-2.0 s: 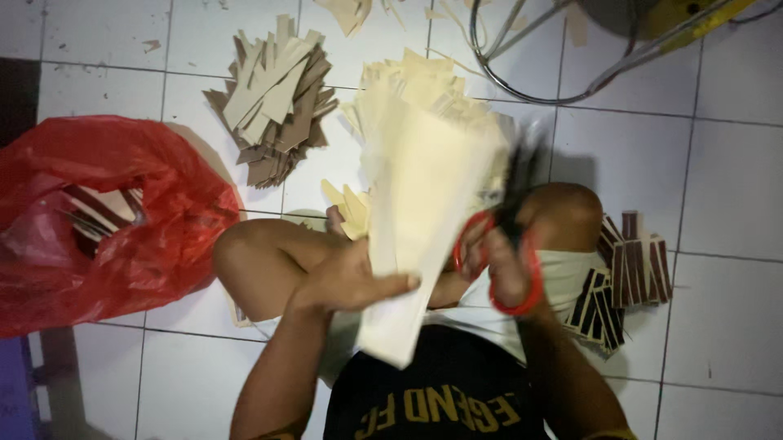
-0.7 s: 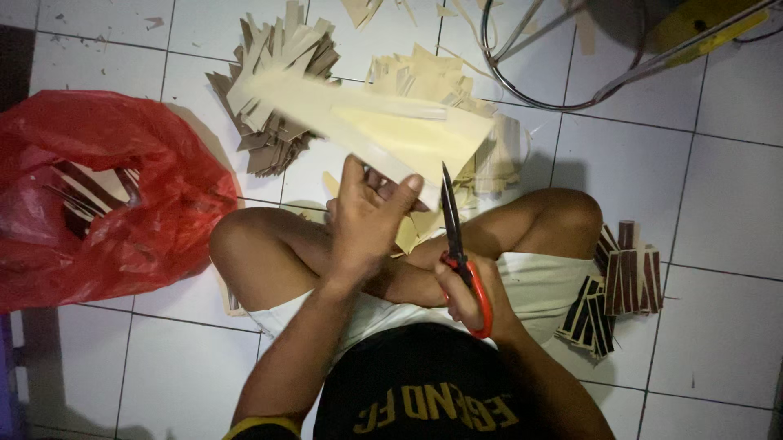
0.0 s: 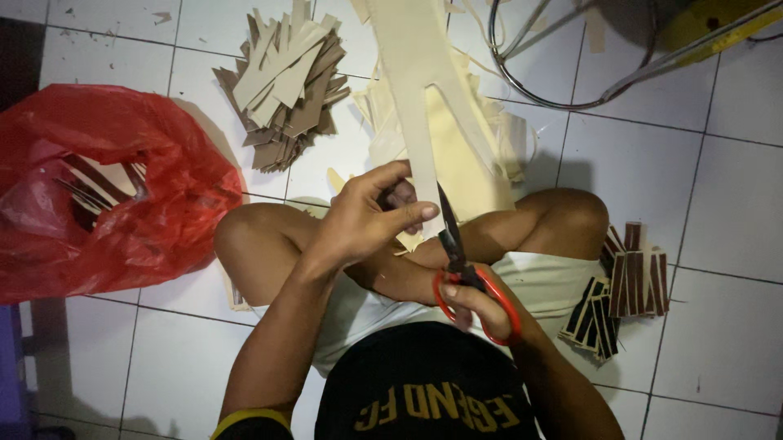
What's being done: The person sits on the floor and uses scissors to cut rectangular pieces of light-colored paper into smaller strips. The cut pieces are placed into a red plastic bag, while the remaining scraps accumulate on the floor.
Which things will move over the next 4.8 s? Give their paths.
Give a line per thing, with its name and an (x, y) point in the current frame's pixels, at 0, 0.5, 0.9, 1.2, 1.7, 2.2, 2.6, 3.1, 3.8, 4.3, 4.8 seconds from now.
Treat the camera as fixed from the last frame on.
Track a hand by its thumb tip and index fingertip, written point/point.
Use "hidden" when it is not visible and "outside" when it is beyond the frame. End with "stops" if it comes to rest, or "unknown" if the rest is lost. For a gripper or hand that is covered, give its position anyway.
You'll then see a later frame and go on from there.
red-handled scissors: (460, 266) (457, 262) (458, 262) (458, 270) (463, 269) (458, 263) (477, 270) (469, 279) (475, 278) (474, 277) (469, 278)
cream V-shaped paper piece: (428, 104) (431, 133) (432, 163) (422, 176) (423, 177) (446, 163) (455, 167) (442, 192) (452, 197) (458, 195) (453, 201)
left hand: (432, 211)/(433, 184) (428, 205)/(431, 169) (425, 196)/(426, 170) (401, 175)/(406, 155) (389, 161)/(389, 139) (405, 180)/(404, 163) (397, 196)/(396, 167) (412, 202)/(416, 182) (422, 207)/(427, 188) (426, 195)/(428, 172) (424, 191)/(421, 153)
right hand: (450, 289)/(454, 302) (445, 281)/(447, 298) (446, 282)/(444, 299) (443, 282)/(444, 302) (450, 284)/(458, 309) (442, 275)/(450, 295) (465, 288)/(475, 307) (466, 304)/(472, 315) (467, 299)/(475, 314) (462, 295)/(459, 308) (452, 286)/(443, 300)

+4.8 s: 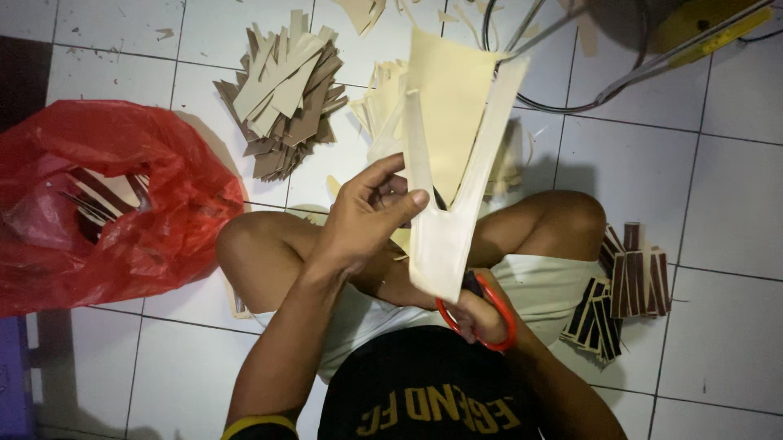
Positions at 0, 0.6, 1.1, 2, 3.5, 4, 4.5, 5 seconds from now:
red-handled scissors: (469, 281) (478, 279) (478, 282) (456, 267) (450, 269) (450, 262) (452, 268) (455, 269)
cream V-shaped paper piece: (450, 205) (459, 232) (455, 257) (449, 279) (352, 124) (369, 113) (376, 129) (380, 168)
left hand: (421, 196)/(418, 158) (441, 219)/(428, 165) (436, 209)/(426, 166) (426, 192)/(417, 196) (394, 187)/(394, 171) (415, 197)/(407, 170) (409, 190)/(399, 161) (338, 144)/(369, 142)
right hand: (452, 290)/(444, 303) (453, 267)/(437, 263) (452, 279)/(435, 278) (443, 286)/(432, 278) (435, 284)/(435, 282) (442, 281)/(446, 295) (440, 284)/(443, 299) (445, 289)/(448, 306)

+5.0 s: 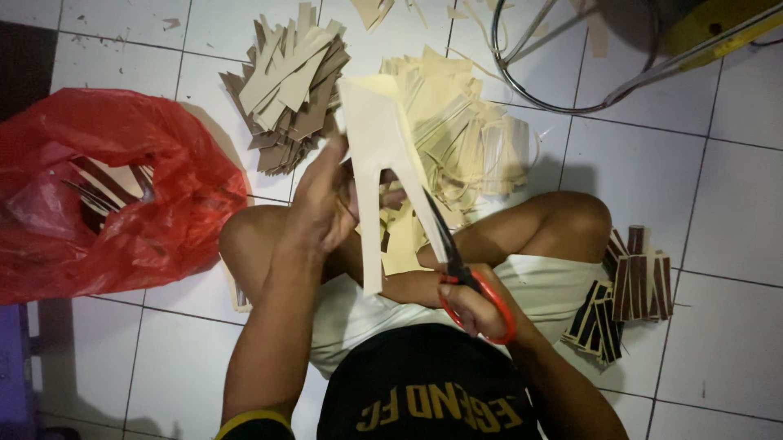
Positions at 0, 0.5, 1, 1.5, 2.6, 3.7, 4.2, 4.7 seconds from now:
red-handled scissors: (458, 268) (463, 264) (461, 261) (464, 265) (460, 255) (475, 274) (468, 278) (467, 269)
cream V-shaped paper piece: (385, 165) (405, 183) (411, 193) (416, 211) (413, 241) (284, 71) stops
cream V-shaped paper piece: (419, 124) (419, 124) (419, 124) (419, 124) (419, 124) (411, 119) (392, 118) (400, 123)
left hand: (345, 139)/(376, 138) (419, 185)/(418, 164) (427, 197)/(424, 169) (424, 191)/(417, 167) (425, 217)/(426, 210) (414, 144)/(383, 104) (413, 162)/(406, 150) (437, 188)/(435, 170)
right hand: (448, 288)/(450, 305) (453, 286)/(457, 297) (448, 275)/(447, 293) (445, 277)/(443, 288) (449, 272)/(446, 273) (460, 289)/(470, 283) (456, 289)/(458, 287) (458, 286)/(458, 303)

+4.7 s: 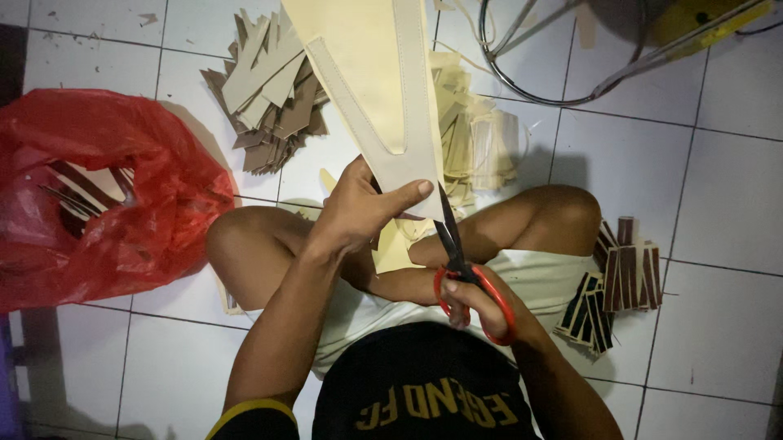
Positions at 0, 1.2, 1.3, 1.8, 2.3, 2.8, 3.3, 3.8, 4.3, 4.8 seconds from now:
red-handled scissors: (459, 265) (462, 268) (463, 268) (466, 264) (463, 251) (468, 243) (473, 229) (533, 212) (452, 252) (454, 253)
cream V-shaped paper piece: (385, 122) (390, 144) (391, 147) (404, 163) (409, 191) (424, 226) (421, 243) (380, 249) (349, 138) (376, 129)
left hand: (427, 185)/(425, 167) (417, 167)/(417, 152) (419, 170)/(419, 154) (434, 190)/(435, 178) (431, 192)/(428, 181) (442, 220)/(441, 212) (435, 239)/(438, 223) (402, 255)/(408, 225) (414, 181)/(411, 163) (406, 180)/(392, 162)
right hand: (450, 283)/(451, 300) (452, 288)/(453, 305) (452, 289)/(451, 301) (460, 280)/(453, 299) (451, 266)/(441, 290) (454, 260)/(436, 272) (459, 244)/(454, 274) (492, 220)/(472, 230) (437, 264)/(434, 264) (437, 265)/(443, 282)

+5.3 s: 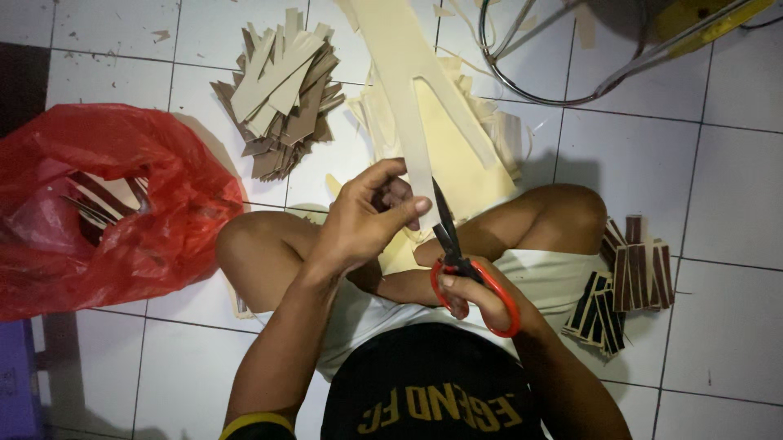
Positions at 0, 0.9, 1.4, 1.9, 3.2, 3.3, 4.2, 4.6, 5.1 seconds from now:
red-handled scissors: (455, 262) (457, 266) (453, 261) (460, 260) (472, 275) (469, 283) (473, 280) (470, 272) (478, 278)
cream V-shaped paper piece: (422, 92) (418, 150) (418, 145) (431, 161) (449, 181) (444, 199) (449, 204) (455, 223) (457, 249)
left hand: (423, 204)/(418, 176) (413, 188)/(411, 155) (406, 185)/(395, 139) (428, 208)/(422, 157) (393, 221)/(388, 163) (400, 218)/(405, 178) (422, 206)/(428, 189) (432, 222)/(426, 165) (430, 214)/(417, 156)
right hand: (445, 278)/(450, 297) (447, 286)/(443, 297) (442, 281)/(444, 295) (449, 274)/(438, 285) (462, 296)/(481, 316) (463, 301)/(478, 316) (457, 293)/(457, 308) (456, 279)/(437, 278) (449, 272)/(435, 277)

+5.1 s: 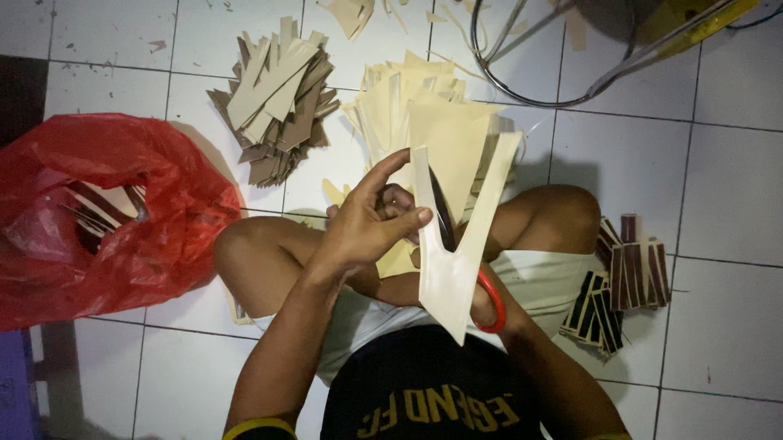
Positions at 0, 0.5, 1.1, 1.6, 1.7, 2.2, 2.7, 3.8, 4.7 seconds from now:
red-handled scissors: (475, 279) (458, 262) (475, 260) (470, 263) (469, 266) (461, 267) (450, 270) (446, 255) (453, 271)
cream V-shaped paper piece: (453, 251) (459, 275) (384, 295) (369, 301) (367, 302) (359, 296) (317, 128) (378, 153) (387, 195)
left hand: (425, 216)/(412, 159) (425, 202)/(409, 172) (407, 215)/(408, 215) (411, 240)/(420, 235) (411, 241)/(418, 238) (392, 237)/(400, 231) (368, 181)/(364, 165) (415, 205)/(399, 165) (402, 200)/(398, 175)
right hand: (446, 274)/(432, 279) (446, 275)/(437, 279) (472, 289)/(471, 284) (466, 291)/(466, 285) (470, 292)/(473, 286) (455, 289)/(465, 301) (439, 285)/(436, 285) (437, 275)/(440, 290) (443, 293)/(436, 298)

